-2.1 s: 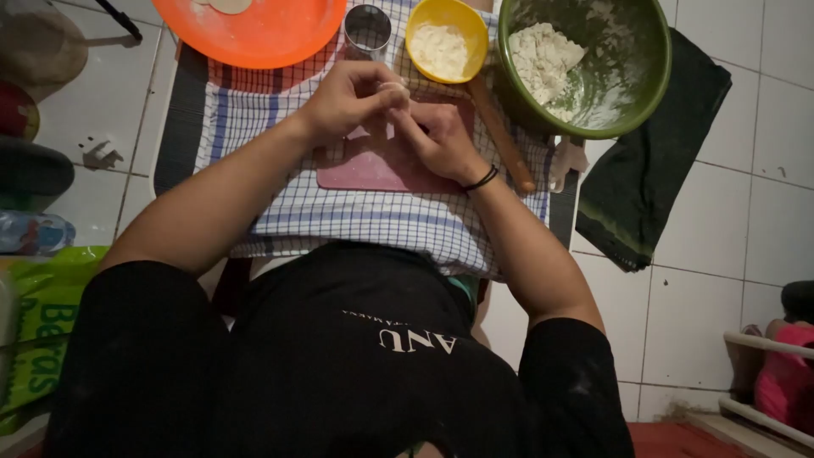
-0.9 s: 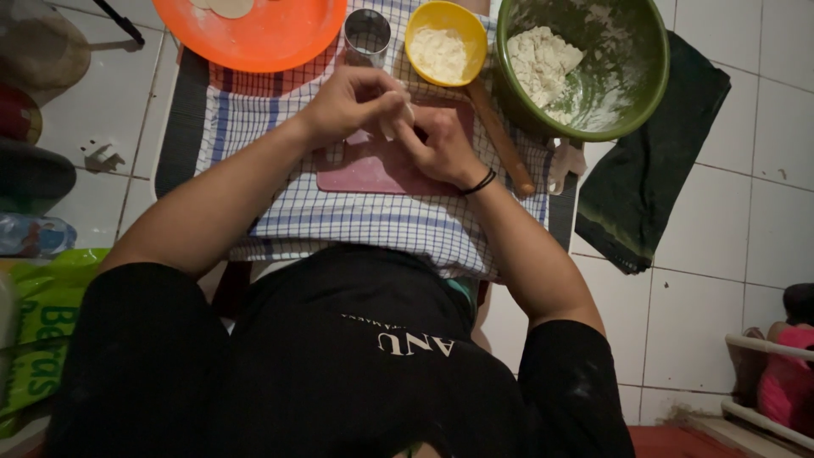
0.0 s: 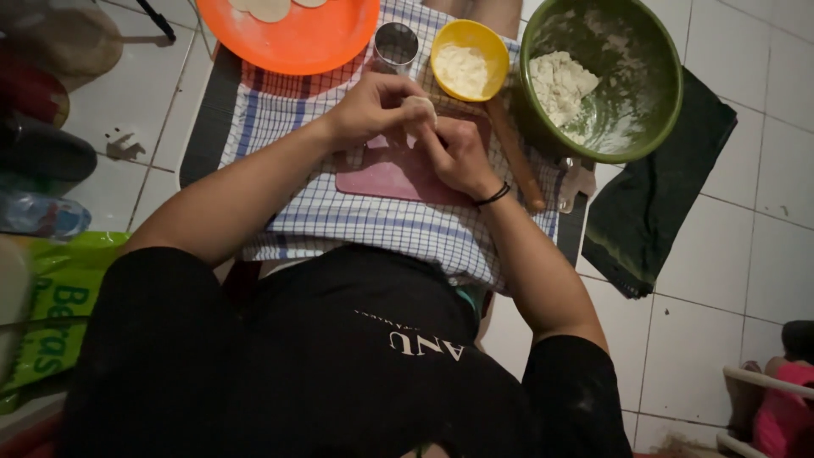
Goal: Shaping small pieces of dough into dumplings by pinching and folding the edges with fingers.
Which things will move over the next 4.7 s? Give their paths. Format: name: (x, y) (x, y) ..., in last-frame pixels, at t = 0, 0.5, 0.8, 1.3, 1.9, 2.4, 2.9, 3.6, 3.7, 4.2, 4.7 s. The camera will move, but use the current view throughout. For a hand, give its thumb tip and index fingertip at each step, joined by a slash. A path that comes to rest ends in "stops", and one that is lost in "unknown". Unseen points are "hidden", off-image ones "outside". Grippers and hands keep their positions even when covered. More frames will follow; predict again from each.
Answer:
small piece of white dough: (421, 109) (427, 109) (426, 115) (421, 115) (428, 116) (421, 129) (420, 136) (420, 125) (419, 121) (423, 112) (430, 109)
left hand: (423, 112)/(429, 109) (421, 103)/(423, 103) (425, 114)/(429, 113) (427, 116)/(432, 113) (425, 107)/(415, 123) (427, 110)/(413, 135) (427, 111)/(406, 138) (422, 109)/(424, 106) (417, 105)/(418, 104) (424, 113)/(419, 109) (424, 111)/(430, 104)
right hand: (421, 131)/(420, 145) (423, 124)/(417, 131) (420, 133)/(418, 142) (422, 136)/(420, 145) (429, 125)/(429, 148) (430, 126)/(427, 142) (432, 120)/(428, 142) (420, 128)/(424, 140) (413, 135)/(420, 136) (428, 119)/(430, 114) (427, 123)/(426, 119)

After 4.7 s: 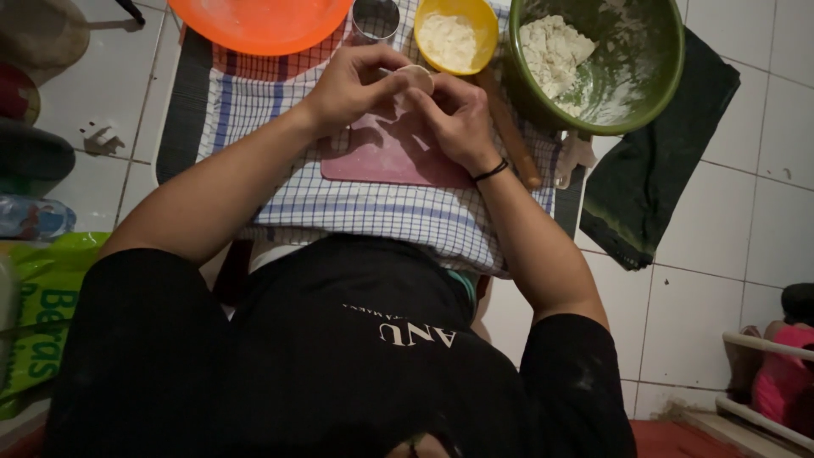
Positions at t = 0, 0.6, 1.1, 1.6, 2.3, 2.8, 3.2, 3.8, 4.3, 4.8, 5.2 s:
left hand: (408, 84)/(414, 76) (406, 76)/(407, 75) (412, 106)/(423, 73) (413, 87)/(421, 84) (417, 85)/(414, 88) (406, 83)/(402, 81) (407, 78)/(408, 75) (410, 81)/(401, 75) (417, 102)/(430, 69) (409, 97)/(424, 79) (407, 97)/(423, 80)
right hand: (412, 97)/(411, 93) (402, 115)/(413, 67) (420, 86)/(426, 69) (424, 83)/(425, 87) (414, 91)/(415, 79) (411, 100)/(413, 76) (410, 92)/(409, 81) (406, 100)/(395, 107) (418, 88)/(408, 90) (412, 92)/(404, 102) (410, 96)/(399, 97)

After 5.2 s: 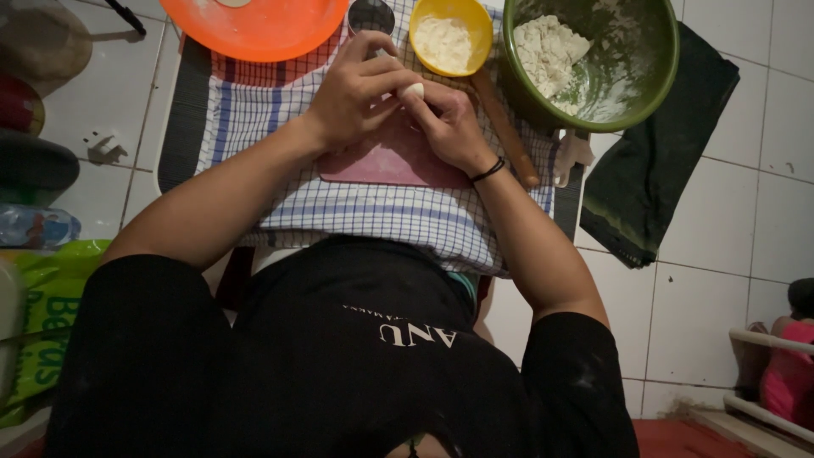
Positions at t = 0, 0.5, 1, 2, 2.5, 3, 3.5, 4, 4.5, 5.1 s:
small piece of white dough: (413, 90) (413, 84) (401, 73) (407, 72) (409, 83) (410, 80) (414, 83) (408, 91) (412, 80) (414, 83)
left hand: (404, 99)/(419, 82) (407, 94)/(420, 75) (410, 87)/(412, 57) (402, 78)/(409, 58) (404, 80)/(406, 75) (405, 84)/(409, 75) (410, 91)/(413, 85) (409, 95)/(400, 93) (409, 88)/(404, 81) (412, 91)/(411, 79)
right hand: (406, 98)/(396, 99) (407, 98)/(401, 102) (399, 110)/(396, 86) (407, 92)/(408, 89) (403, 98)/(404, 96) (408, 91)/(401, 106) (416, 91)/(405, 88) (412, 98)/(406, 103) (414, 87)/(406, 85) (412, 92)/(405, 96)

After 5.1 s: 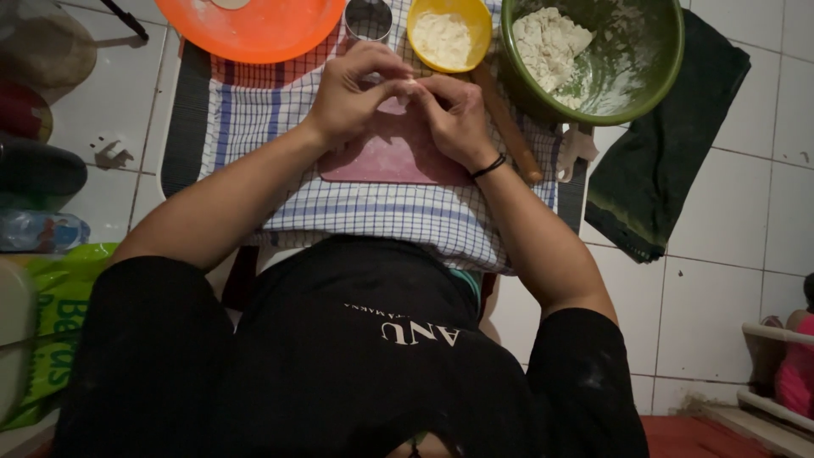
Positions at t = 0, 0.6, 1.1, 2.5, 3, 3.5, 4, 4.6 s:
left hand: (410, 89)/(409, 77) (404, 84)/(406, 50) (410, 88)/(420, 68) (408, 79)/(399, 98) (405, 78)/(399, 96) (409, 88)/(406, 98) (406, 78)/(407, 101) (413, 99)/(400, 116)
right hand: (411, 90)/(404, 94) (419, 84)/(408, 89) (418, 86)/(407, 92) (419, 76)/(416, 94) (405, 96)/(413, 111) (412, 91)/(407, 107) (415, 88)/(412, 109) (421, 85)/(420, 114)

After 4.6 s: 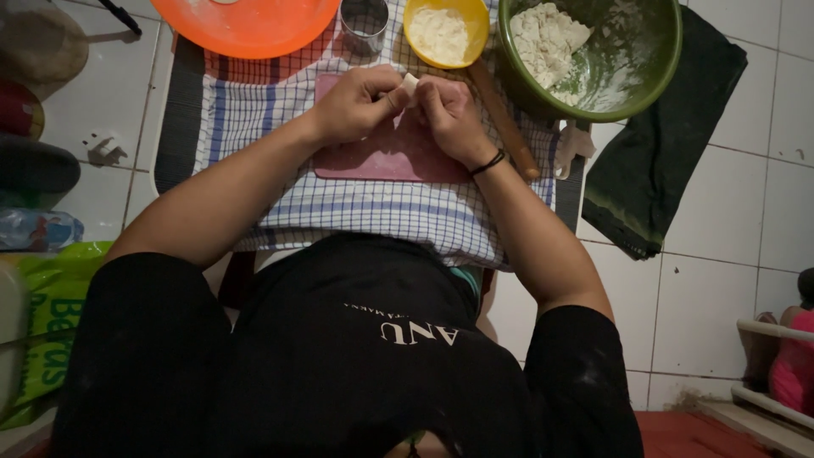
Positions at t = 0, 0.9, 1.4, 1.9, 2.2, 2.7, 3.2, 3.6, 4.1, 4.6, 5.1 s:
small piece of white dough: (410, 85) (404, 69) (398, 73) (407, 70) (408, 86) (416, 75) (409, 84) (412, 87) (402, 96) (399, 93) (405, 91)
left hand: (412, 98)/(398, 115) (406, 85)/(399, 69) (406, 88)/(402, 55) (399, 67)/(399, 54) (377, 41)/(398, 60) (386, 51)/(403, 68) (384, 51)/(402, 65) (386, 51)/(402, 66) (378, 43)/(403, 65) stops
right hand: (419, 84)/(418, 113) (414, 83)/(422, 61) (398, 100)/(403, 54) (404, 90)/(414, 53) (409, 92)/(397, 73) (417, 76)/(399, 67) (401, 96)/(396, 75) (400, 99)/(403, 50) (394, 109)/(389, 93) (399, 100)/(386, 79) (399, 103)/(389, 89)

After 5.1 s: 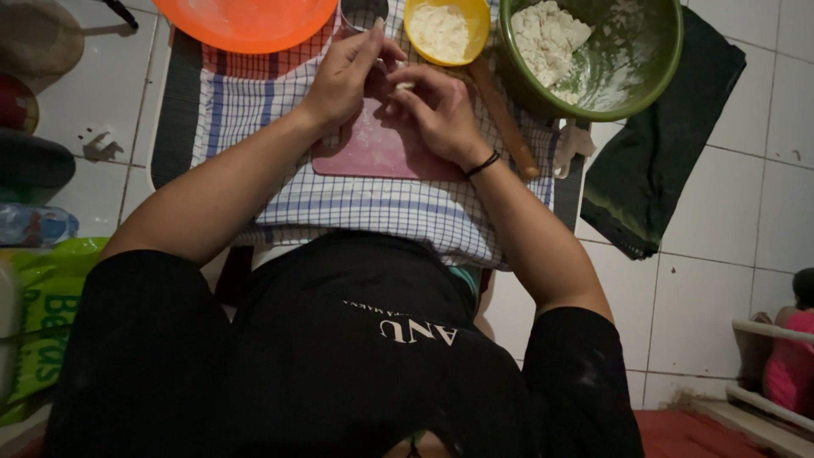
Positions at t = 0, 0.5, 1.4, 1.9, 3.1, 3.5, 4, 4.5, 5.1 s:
small piece of white dough: (404, 85) (403, 86) (398, 84) (396, 84) (386, 94) (390, 98) (390, 109) (398, 90) (401, 83)
left hand: (375, 34)/(402, 62) (376, 31)/(404, 63) (377, 37)/(404, 62) (376, 35)/(403, 61) (377, 36)/(401, 65) (378, 37)/(404, 62) (381, 41)/(403, 64) (393, 50)/(408, 68) (395, 55)/(406, 69)
right hand: (398, 98)/(388, 84) (400, 92)/(387, 85) (395, 95)/(385, 75) (391, 98)/(381, 74) (389, 102)/(374, 80) (387, 109)/(379, 93) (408, 121)/(384, 110) (393, 98)/(385, 90) (404, 92)/(393, 75)

